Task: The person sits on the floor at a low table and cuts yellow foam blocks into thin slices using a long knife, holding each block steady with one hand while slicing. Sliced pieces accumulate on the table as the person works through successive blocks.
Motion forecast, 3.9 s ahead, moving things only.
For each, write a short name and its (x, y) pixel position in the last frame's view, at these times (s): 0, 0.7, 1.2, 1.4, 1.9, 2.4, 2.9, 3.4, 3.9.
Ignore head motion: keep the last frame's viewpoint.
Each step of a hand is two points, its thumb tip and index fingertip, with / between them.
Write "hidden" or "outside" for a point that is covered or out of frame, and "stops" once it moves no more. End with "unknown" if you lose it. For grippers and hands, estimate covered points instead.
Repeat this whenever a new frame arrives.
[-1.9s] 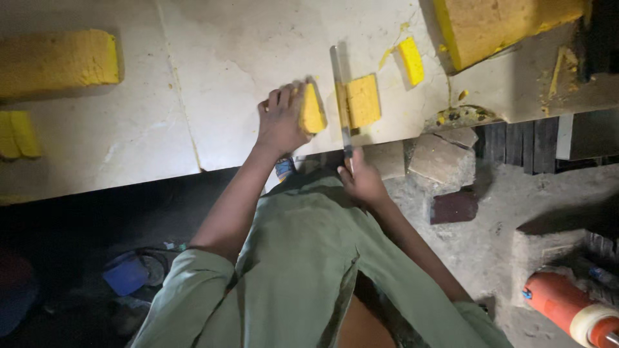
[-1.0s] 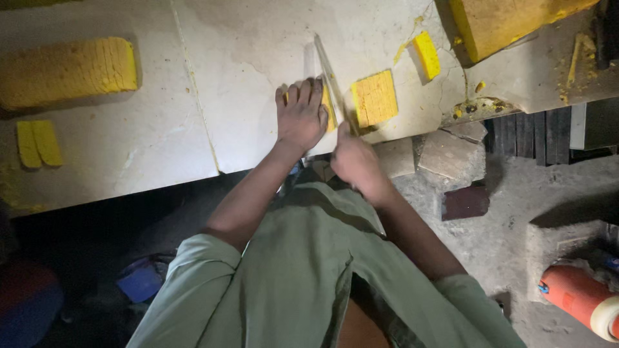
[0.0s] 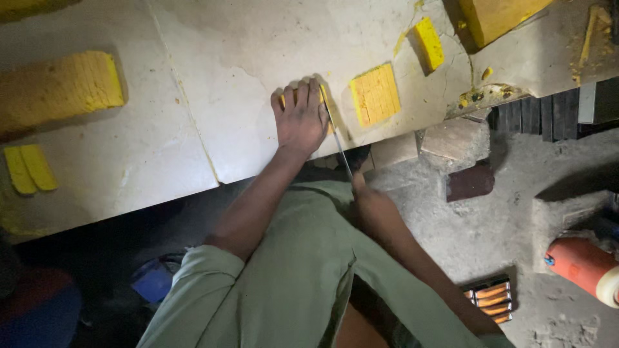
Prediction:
long knife: (339, 140) (386, 116) (411, 97) (387, 97) (338, 69) (346, 109) (400, 110) (384, 103) (346, 71)
small yellow block: (308, 111) (309, 116) (321, 107) (329, 106) (321, 108) (322, 109) (326, 111) (331, 109) (332, 108)
thin yellow trimming: (329, 108) outside hidden hidden hidden hidden hidden hidden hidden
thin yellow trimming: hidden hidden hidden hidden hidden (348, 102) outside hidden hidden
left hand: (324, 108)/(312, 77) (310, 76)/(301, 35) (324, 137)/(317, 71) (334, 136)/(320, 77) (339, 106)/(330, 73) (341, 108)/(330, 74) (319, 89)/(314, 59) (342, 108)/(333, 79) (350, 105)/(341, 71)
right hand: (345, 197)/(355, 170) (372, 182)/(384, 172) (403, 167)/(416, 159) (390, 167)/(401, 158) (354, 141)/(356, 122) (357, 173)/(363, 148) (393, 179)/(402, 169) (387, 171)/(398, 161) (358, 144)/(367, 123)

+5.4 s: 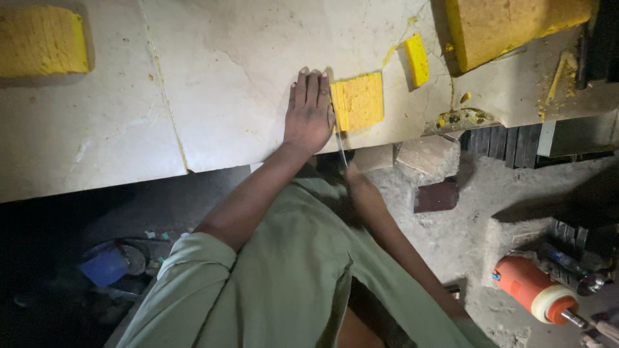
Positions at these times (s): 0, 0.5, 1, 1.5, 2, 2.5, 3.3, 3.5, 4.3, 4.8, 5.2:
long knife: (338, 130) (333, 117) (321, 63) (323, 103) (330, 137) (311, 66) (316, 68) (310, 67) (309, 121) (371, 73) (346, 32)
small yellow block: (315, 106) (312, 105) (311, 108) (308, 108) (306, 110) (304, 109) (306, 111) (302, 111) (298, 113) (302, 108) hidden
sliced yellow block: (358, 102) (358, 102) (358, 102) (358, 102) (358, 102) (358, 102) (358, 102) (358, 102) (358, 102) (337, 102) (316, 95)
left hand: (330, 108)/(323, 74) (326, 109)/(319, 78) (320, 106)/(313, 70) (321, 106)/(312, 73) (316, 111)/(307, 77) (309, 109)/(300, 74) (304, 111)/(291, 77) (303, 112)/(291, 79) (304, 114)/(293, 81) (284, 134)/(267, 100) (291, 129)/(282, 94)
right hand: (345, 200)/(354, 163) (331, 201)/(349, 157) (327, 148)/(336, 113) (334, 172)/(344, 143) (338, 209)/(344, 173) (320, 151)/(329, 121) (320, 152)/(331, 133) (312, 152)/(326, 129) (314, 190)/(320, 163) (376, 155)/(380, 139) (357, 102)/(357, 90)

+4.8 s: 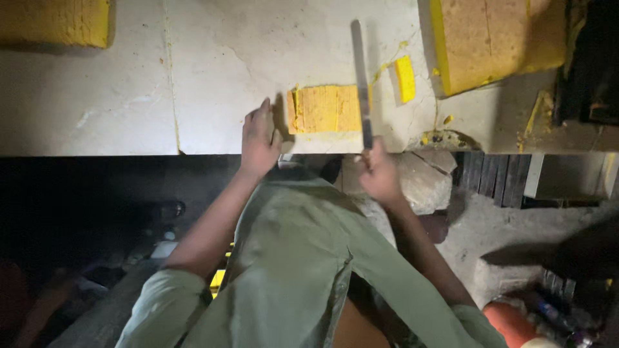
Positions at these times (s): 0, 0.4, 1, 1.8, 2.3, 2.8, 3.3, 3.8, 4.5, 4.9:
long knife: (362, 85) (344, 47) outside (360, 81) outside outside outside outside (451, 39) (356, 167)
sliced yellow block: (329, 108) (310, 100) outside stops
curved yellow offcut: hidden hidden hidden hidden outside outside (222, 37) (202, 41) stops
long yellow block with brown top: hidden (457, 26) (457, 26) (457, 26) (457, 26) (457, 26) (457, 26) (457, 26) (329, 49) (331, 47)
left hand: (276, 132)/(264, 98) (284, 128)/(279, 94) (220, 7)/outside outside (295, 51)/(283, 26) outside (229, 78)/(213, 50) (412, 8)/outside (277, 82)/(254, 58) (346, 93)/(341, 44)
right hand: (360, 162)/(365, 147) (348, 111)/(349, 100) (294, 39)/(295, 21) (395, 125)/(396, 108) outside outside outside (482, 54)/(495, 55) (422, 108)/(420, 96) (392, 202)/(391, 193)

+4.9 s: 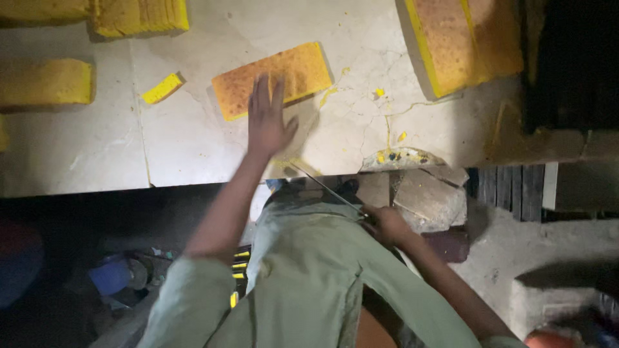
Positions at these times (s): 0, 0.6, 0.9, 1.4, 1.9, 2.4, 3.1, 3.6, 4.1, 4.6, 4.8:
long knife: (327, 188) (338, 148) (331, 112) (332, 163) (370, 152) (367, 137) (282, 43) (283, 47) (290, 76) (284, 75) (282, 80)
long yellow block with brown top: (272, 80) (276, 146) (275, 146) (273, 148) (272, 145) (260, 104) stops
thin yellow end slice: hidden hidden hidden (329, 144) (329, 100) hidden hidden hidden hidden hidden hidden
left hand: (296, 120)/(279, 77) (304, 170)/(307, 119) (325, 142)/(318, 112) (325, 146)/(319, 113) (335, 139)/(336, 121) (287, 65)/(272, 39) (280, 74)/(279, 43) (281, 75)/(276, 47) (279, 75)/(275, 41) (276, 87)/(272, 54) (272, 126)/(271, 96)
right hand: (364, 222)/(365, 212) (329, 208)/(344, 195) (337, 171)/(343, 160) (315, 228)/(338, 216) (358, 211)/(371, 200) (360, 197)/(371, 190) (264, 109)/(287, 98) (276, 111)/(286, 103) (285, 128)/(291, 120) (281, 133)/(289, 127) (278, 141)/(289, 136)

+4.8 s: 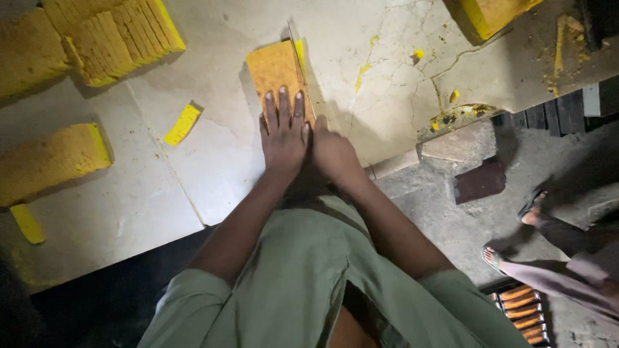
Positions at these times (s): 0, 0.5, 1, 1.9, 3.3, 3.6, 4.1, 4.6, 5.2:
long knife: (302, 72) (323, 121) (327, 155) (316, 142) (370, 121) (359, 81) (368, 120) (380, 153) (362, 129)
long yellow block with brown top: (283, 104) (285, 104) (284, 99) (234, 46) (316, 148) stops
long yellow strip: (302, 60) (302, 60) (308, 81) (320, 80) hidden hidden hidden hidden hidden
left hand: (307, 127)/(298, 95) (306, 123)/(296, 90) (306, 116)/(294, 83) (239, 66)/(230, 38) (363, 138)/(348, 101) (365, 128)/(351, 98) (366, 130)/(352, 102) (364, 130)/(349, 100) (359, 130)/(343, 101)
right hand: (316, 140)/(324, 131) (327, 176)/(334, 155) (329, 229)/(340, 199) (376, 151)/(371, 129) (395, 182)/(398, 167) (378, 153)/(379, 133) (390, 180)/(389, 167) (395, 229)/(404, 185) (374, 198)/(379, 164)

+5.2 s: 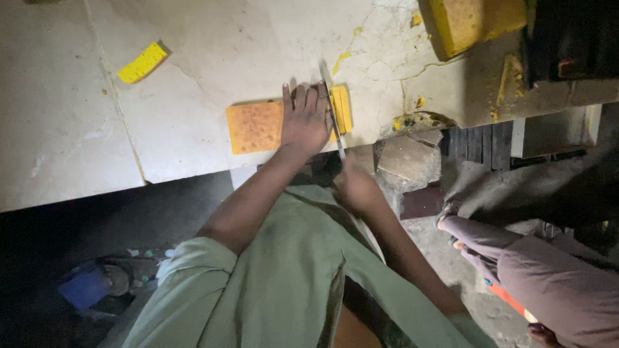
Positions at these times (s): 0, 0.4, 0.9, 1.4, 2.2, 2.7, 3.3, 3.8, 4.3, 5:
long knife: (333, 111) (328, 86) (330, 131) (324, 124) (328, 144) (306, 71) (307, 78) (311, 121) (314, 141) (308, 139)
left hand: (329, 114)/(319, 83) (326, 113)/(316, 81) (324, 117)/(313, 85) (319, 116)/(310, 83) (314, 119)/(304, 85) (310, 116)/(300, 82) (306, 116)/(296, 82) (305, 119)/(294, 86) (302, 118)/(290, 85) (296, 120)/(286, 87)
right hand: (333, 181)/(343, 148) (332, 167)/(342, 138) (335, 206)/(345, 179) (319, 194)/(337, 157) (333, 220)/(346, 184) (312, 156)/(323, 125) (311, 158)/(325, 125) (326, 190)/(331, 162) (322, 206)/(332, 174) (315, 210)/(327, 172)

